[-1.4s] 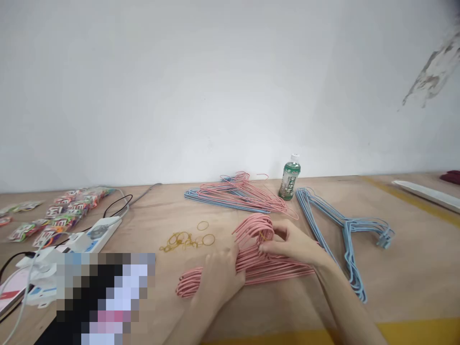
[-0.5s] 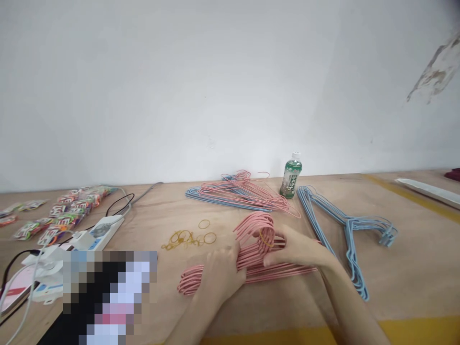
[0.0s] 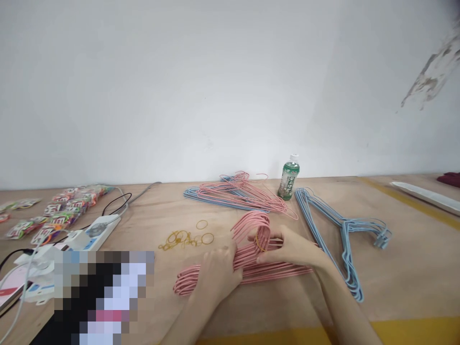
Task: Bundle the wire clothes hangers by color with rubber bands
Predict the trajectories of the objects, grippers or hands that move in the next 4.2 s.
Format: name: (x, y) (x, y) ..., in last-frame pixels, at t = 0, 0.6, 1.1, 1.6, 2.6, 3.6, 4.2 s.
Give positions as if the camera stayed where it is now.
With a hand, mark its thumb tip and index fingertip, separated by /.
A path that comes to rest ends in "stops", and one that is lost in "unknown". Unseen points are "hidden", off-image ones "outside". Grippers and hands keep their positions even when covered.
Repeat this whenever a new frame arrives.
yellow rubber band: (258, 241) (259, 247) (259, 251) (263, 257) hidden hidden hidden
left hand: (234, 266)/(235, 258) (234, 268)/(235, 260) (234, 270)/(237, 261) (234, 266)/(235, 258) (234, 266)/(238, 244) (200, 226)/(199, 226) (201, 214)/(199, 220)
right hand: (262, 263)/(248, 242) (264, 263)/(251, 235) (265, 262)/(253, 237) (257, 271)/(248, 251) (253, 241)/(249, 242) (256, 241)/(255, 247) (256, 240)/(257, 248)

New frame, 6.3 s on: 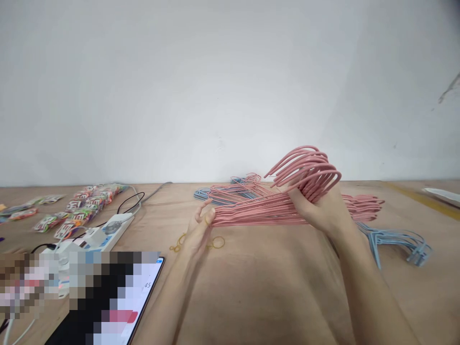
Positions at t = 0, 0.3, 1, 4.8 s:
bunch of pink wire hangers: (296, 201) (297, 205) (288, 211) (350, 206)
yellow rubber band: (208, 218) (218, 235) hidden (257, 231)
left hand: (215, 210)/(211, 199) (230, 230)/(225, 208) (236, 232)/(238, 211) (229, 230)/(236, 235)
right hand: (292, 189)/(300, 201) (292, 195)/(299, 201) (279, 192)/(290, 204) (343, 190)/(347, 184)

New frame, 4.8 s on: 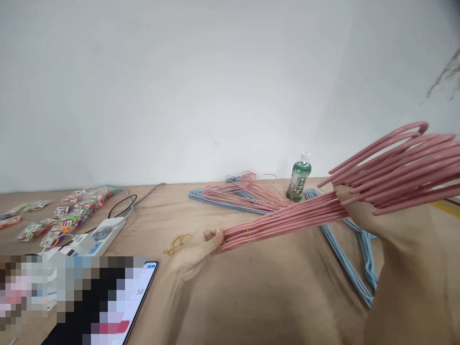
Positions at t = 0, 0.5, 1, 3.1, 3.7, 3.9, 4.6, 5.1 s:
bunch of pink wire hangers: (341, 204) (341, 206) (338, 205) (304, 224) (288, 234) (288, 232) (288, 226) (286, 231)
yellow rubber band: (249, 233) (253, 236) (253, 235) (235, 276) (238, 289) (236, 274) (239, 273) (245, 284)
left hand: (222, 232)/(229, 237) (227, 235)/(235, 250) (228, 246)/(241, 249) (244, 280)/(243, 278) (252, 300)/(268, 278) (250, 276)/(261, 251) (245, 261)/(253, 246) (243, 279)/(259, 255)
right hand: (335, 188)/(338, 181) (341, 188)/(367, 200) (333, 181)/(340, 193) (294, 202)/(310, 208) (278, 205)/(291, 208) (281, 202)/(291, 205) (283, 198)/(292, 202) (280, 203)/(291, 206)

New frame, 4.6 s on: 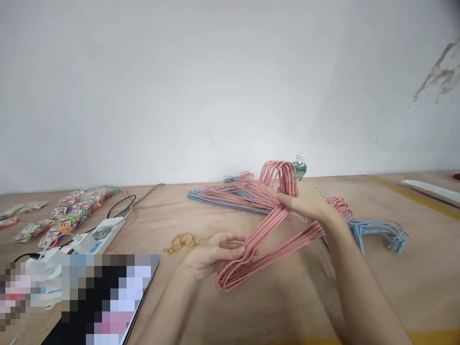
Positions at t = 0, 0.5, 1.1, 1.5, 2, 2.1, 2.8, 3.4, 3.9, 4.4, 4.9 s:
bunch of pink wire hangers: (284, 222) (282, 227) (292, 216) (295, 215) (290, 219) (288, 220) (293, 210) (289, 206) (288, 208) (279, 210) (284, 211)
yellow rubber band: (238, 267) (243, 277) (241, 245) (244, 238) (241, 231) (240, 231) (235, 222) (229, 214) (231, 218) hidden hidden
left hand: (243, 256)/(251, 242) (242, 272)/(257, 250) (240, 234)/(239, 240) (249, 239)/(243, 230) (259, 260)/(248, 222) (260, 264)/(248, 223) (231, 219)/(221, 207) (237, 221)/(241, 218) (234, 220)/(235, 216) (225, 216)/(230, 214) (234, 222)/(236, 222)
right hand: (279, 196)/(288, 199) (276, 201)/(286, 203) (288, 191)/(297, 194) (290, 191)/(298, 195) (283, 195)/(294, 199) (281, 194)/(292, 199) (291, 186)/(298, 190) (288, 186)/(297, 188) (285, 187)/(292, 191) (274, 186)/(284, 192) (275, 188)/(288, 192)

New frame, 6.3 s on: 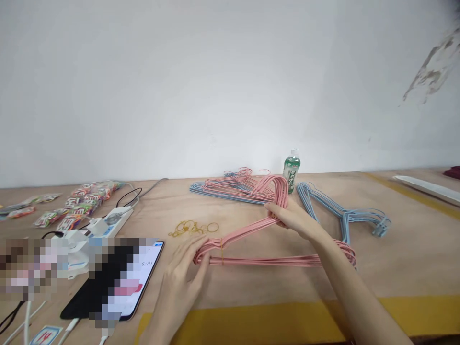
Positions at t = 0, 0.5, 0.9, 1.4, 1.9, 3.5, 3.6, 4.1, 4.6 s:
bunch of pink wire hangers: (275, 232) (268, 242) (267, 241) (267, 245) (264, 255) (245, 261) (245, 260) (247, 267) (244, 278)
yellow rubber band: (222, 251) (221, 270) (219, 269) (215, 272) (215, 275) (186, 285) (186, 284) (188, 285) (190, 287)
yellow rubber band: (213, 227) (213, 227) (213, 227) (213, 227) (213, 227) (229, 218) (232, 213) (308, 247) (311, 254)
left hand: (209, 257)/(209, 239) (204, 274)/(210, 263) (201, 275)/(209, 264) (198, 285)/(205, 276) (206, 288)/(201, 282) (189, 285)/(191, 279) (189, 285)/(191, 279) (197, 280)/(200, 265) (240, 274)/(248, 265)

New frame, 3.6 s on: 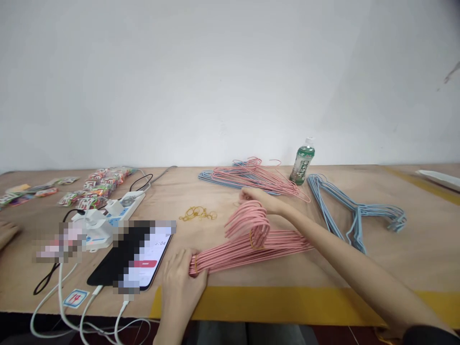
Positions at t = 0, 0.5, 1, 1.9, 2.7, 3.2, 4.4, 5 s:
bunch of pink wire hangers: (252, 245) (254, 252) (251, 261) (244, 231) (248, 241) (250, 241) (244, 211) (242, 216)
yellow rubber band: (257, 246) hidden hidden (238, 226) (242, 239) (242, 232) (238, 200) (237, 210)
yellow rubber band: (240, 200) (317, 236) (320, 243) (357, 255) (344, 258) (332, 256) (313, 214) (308, 214)
left hand: (198, 264)/(200, 259) (206, 260)/(209, 247) (248, 258)/(256, 250) (239, 229)/(237, 226) (239, 241)/(233, 238) (241, 235)/(236, 233) (243, 206)/(227, 201) (239, 214)/(226, 205)
right hand: (239, 203)/(240, 202) (312, 231)/(315, 235) (319, 230)/(321, 230) (342, 245)/(351, 219) (326, 260)/(336, 218) (308, 266)/(318, 224) (337, 242)/(347, 235) (328, 234)/(334, 226)

